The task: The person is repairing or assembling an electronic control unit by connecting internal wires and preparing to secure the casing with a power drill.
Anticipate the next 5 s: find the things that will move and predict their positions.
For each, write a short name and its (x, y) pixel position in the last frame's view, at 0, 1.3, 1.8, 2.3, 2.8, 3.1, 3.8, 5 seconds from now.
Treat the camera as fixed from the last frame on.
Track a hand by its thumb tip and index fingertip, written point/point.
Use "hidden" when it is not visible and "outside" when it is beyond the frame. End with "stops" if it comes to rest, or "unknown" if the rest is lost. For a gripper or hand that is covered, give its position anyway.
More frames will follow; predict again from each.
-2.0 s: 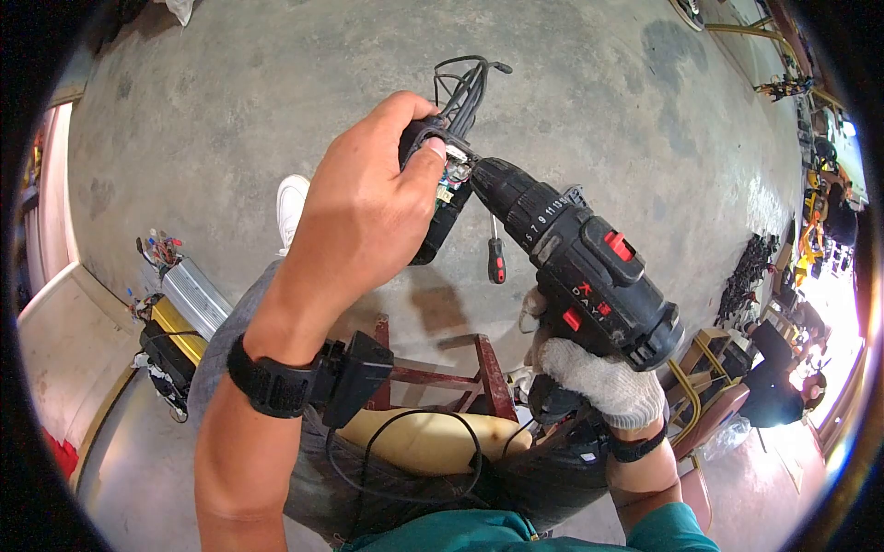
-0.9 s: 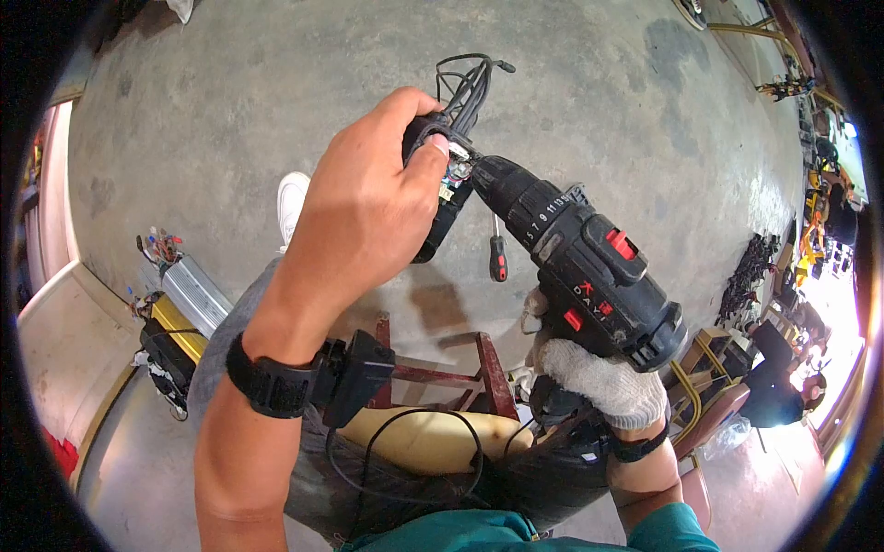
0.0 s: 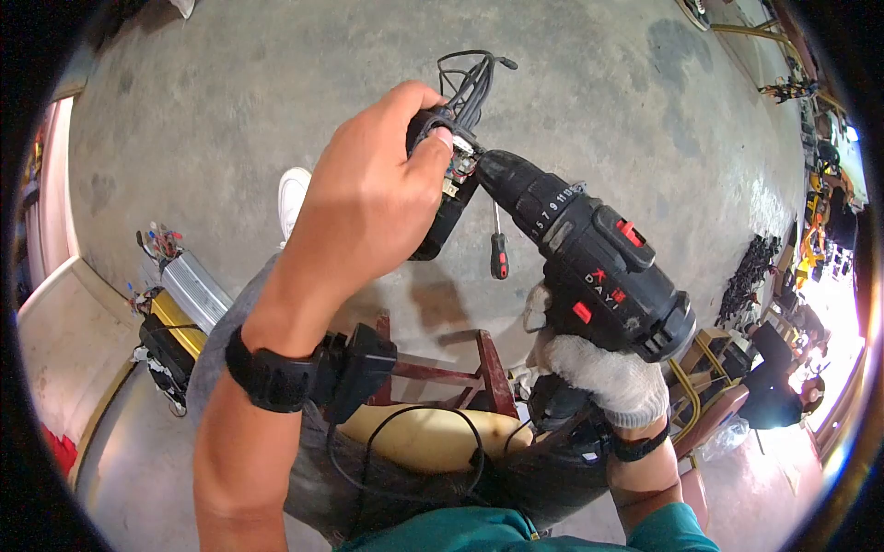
black and red cordless drill: (598, 259) (632, 242) (627, 241) (626, 243) (627, 246) (629, 247) (630, 245) (611, 265)
open black control unit with green circuit board and cables: (447, 186) (476, 177) (467, 177) (469, 178) (469, 177) (468, 177) (473, 187) (479, 193)
left hand: (436, 134)/(427, 118) (462, 131)/(461, 109) (461, 126)/(460, 105) (464, 127)/(462, 107) (461, 124)/(463, 106) (463, 127)/(461, 104) (458, 124)/(460, 109) (468, 145)/(466, 118)
right hand: (547, 351)/(544, 306) (567, 335)/(564, 283) (576, 334)/(568, 273) (573, 334)/(569, 283) (578, 334)/(574, 277) (562, 327)/(564, 294) (572, 333)/(572, 280) (561, 350)/(558, 289)

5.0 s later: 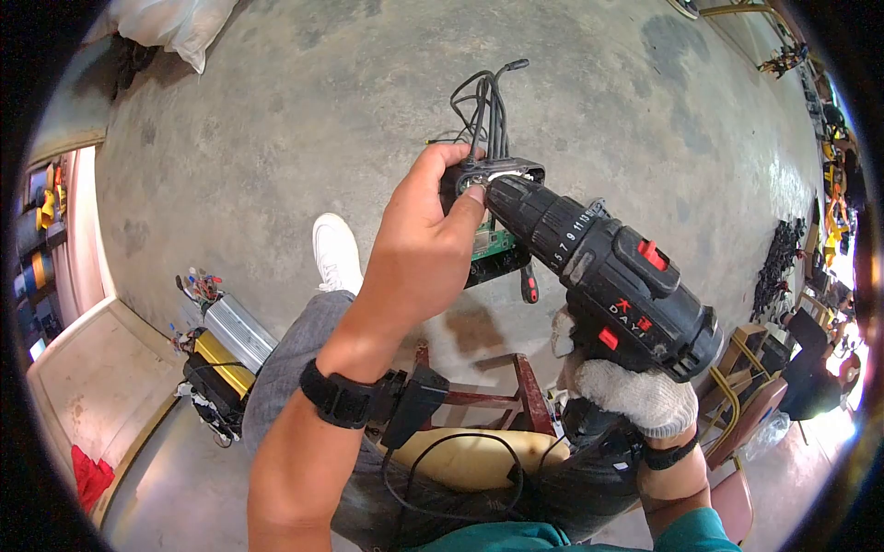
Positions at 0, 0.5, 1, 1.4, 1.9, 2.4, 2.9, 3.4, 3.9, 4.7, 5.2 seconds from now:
black and red cordless drill: (620, 282) (620, 283) (621, 285) (620, 287) (618, 288) (618, 290) (617, 288) (614, 294) (611, 298) stops
right hand: (579, 366)/(573, 310) (573, 377)/(575, 306) (576, 372)/(575, 307) (576, 379)/(578, 305) (576, 380)/(576, 310) (569, 382)/(575, 297) (576, 378)/(575, 306) (575, 378)/(571, 321) (570, 376)/(572, 312) stops

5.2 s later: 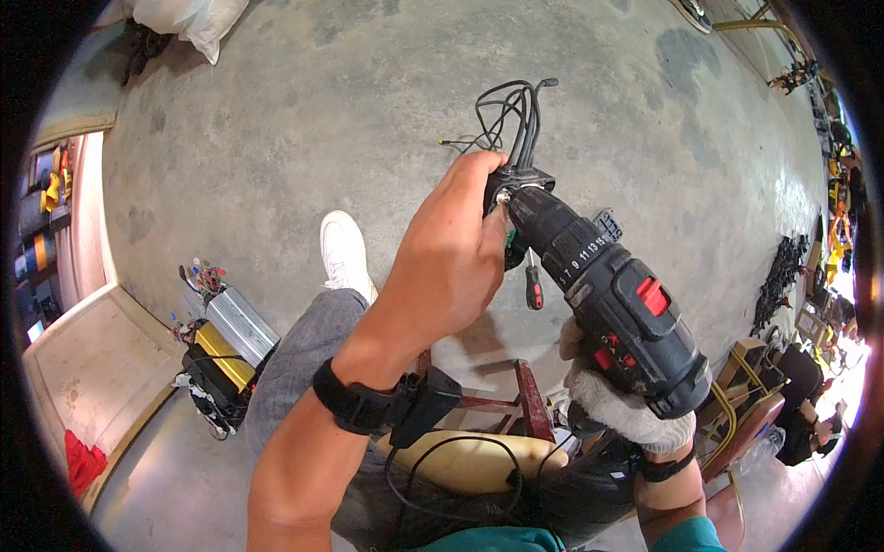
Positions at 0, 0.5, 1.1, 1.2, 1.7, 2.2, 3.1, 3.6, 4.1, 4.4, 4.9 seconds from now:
black and red cordless drill: (617, 309) (618, 309) (621, 308) (619, 309) (616, 313) (614, 313) (684, 261) (662, 246) (651, 242) (650, 244) (644, 250)
open black control unit with green circuit board and cables: (512, 232) (512, 231) (513, 232) (513, 231) (509, 230) (509, 232) (515, 232) (523, 243) (541, 252) (541, 256) (530, 260)
left hand: (497, 207)/(501, 160) (497, 209)/(501, 160) (495, 208)/(501, 160) (495, 209)/(503, 160) (493, 209)/(499, 159) (490, 215)/(501, 165) (486, 203)/(497, 158) (498, 173)/(500, 163) (507, 199)/(510, 173) (504, 205)/(523, 179) (521, 199)/(521, 179)
right hand: (574, 385)/(580, 323) (578, 384)/(581, 321) (577, 383)/(579, 324) (578, 383)/(580, 327) (573, 380)/(579, 331) (573, 382)/(580, 333) (631, 333)/(617, 273) (613, 315)/(605, 265) (607, 313)/(593, 276) (605, 320)/(590, 291) (600, 324)/(596, 281)

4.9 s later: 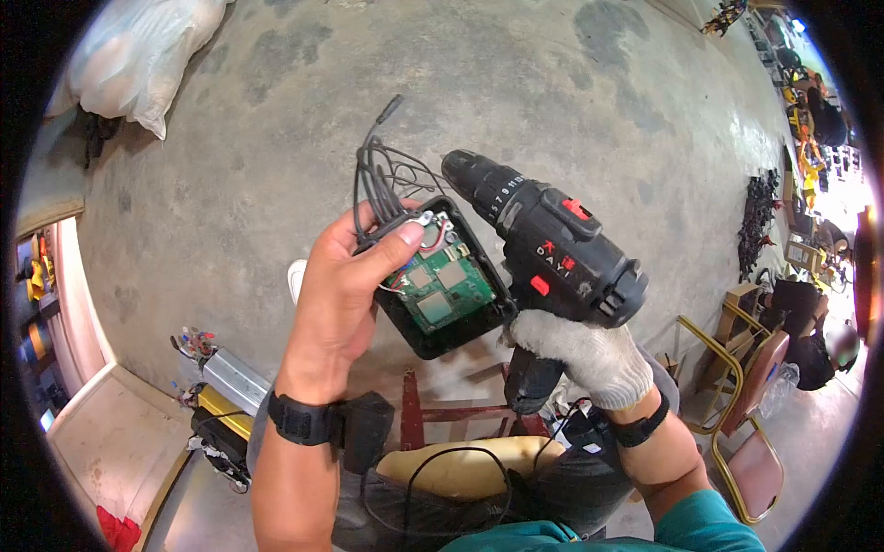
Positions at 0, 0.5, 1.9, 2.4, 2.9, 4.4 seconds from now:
black and red cordless drill: (554, 241) (584, 213) (518, 254) (613, 222) (538, 273) (533, 266)
open black control unit with green circuit board and cables: (437, 279) (424, 281) (453, 360) (403, 253) (388, 252) (386, 274)
left hand: (411, 228)/(416, 207) (390, 213)/(401, 217) (488, 291)/(447, 311) (364, 200)/(373, 199) (369, 210)/(369, 195) (380, 232)/(378, 227)
right hand: (518, 324)/(514, 282) (549, 287)/(525, 255) (501, 331)/(486, 279) (553, 293)/(547, 238) (509, 351)/(494, 301) (506, 344)/(499, 303)

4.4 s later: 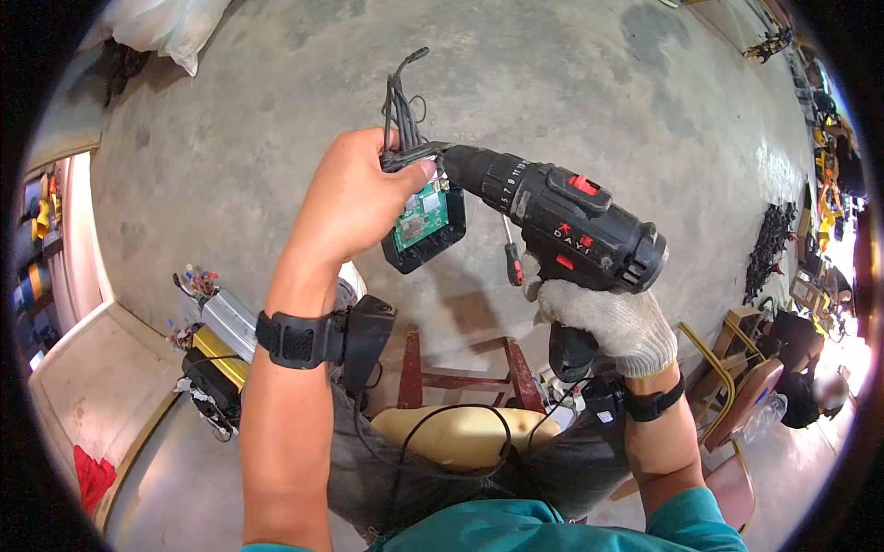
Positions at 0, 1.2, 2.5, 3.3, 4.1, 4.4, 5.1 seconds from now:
right hand: (537, 296)/(533, 257) (542, 296)/(534, 252) (551, 296)/(540, 256) (553, 292)/(545, 258) (555, 298)/(546, 265) (555, 302)/(549, 273) (550, 307)/(545, 278)

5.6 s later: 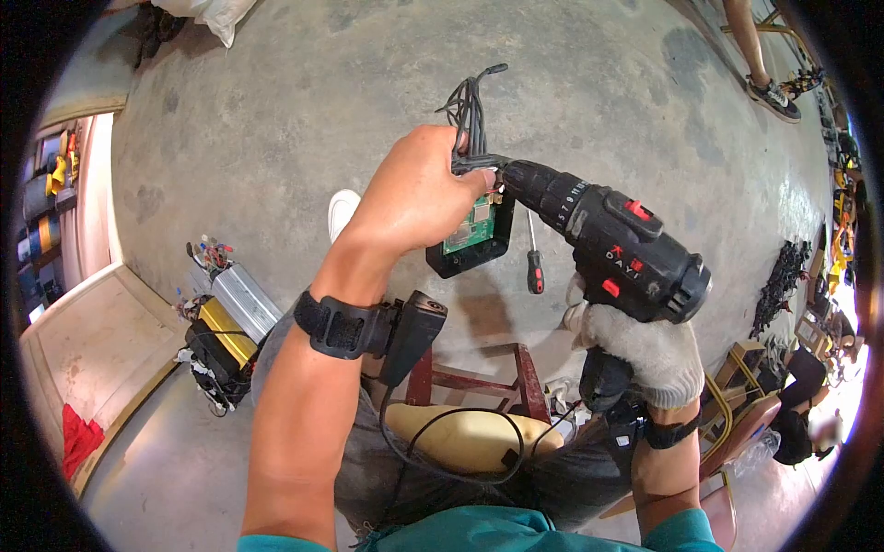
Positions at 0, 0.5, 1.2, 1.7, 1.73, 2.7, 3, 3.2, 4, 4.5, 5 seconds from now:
black and red cordless drill: (622, 247) (621, 251) (621, 253) (619, 254) (618, 254) (630, 246) (636, 244) (631, 248) (616, 254) (677, 233) (666, 216)
open black control unit with green circuit board and cables: (472, 218) (473, 220) (474, 219) (475, 216) (475, 216) (485, 216) (489, 218) (485, 215) (475, 219) (489, 202) (524, 221)
left hand: (478, 178)/(472, 177) (475, 180)/(470, 177) (474, 179)/(468, 174) (474, 176)/(467, 169) (474, 176)/(467, 169) (486, 169)/(486, 174) (490, 169)/(493, 171) (487, 172)/(488, 171) (472, 177)/(469, 172) (483, 152)/(485, 152) (500, 153)/(519, 150)
right hand: (586, 319)/(583, 290) (582, 319)/(582, 290) (580, 317)/(580, 285) (577, 314)/(574, 286) (576, 315)/(574, 286) (590, 311)/(582, 275) (593, 312)/(583, 278) (584, 313)/(581, 279) (577, 313)/(583, 283) (620, 301)/(613, 245) (624, 272)/(605, 222)

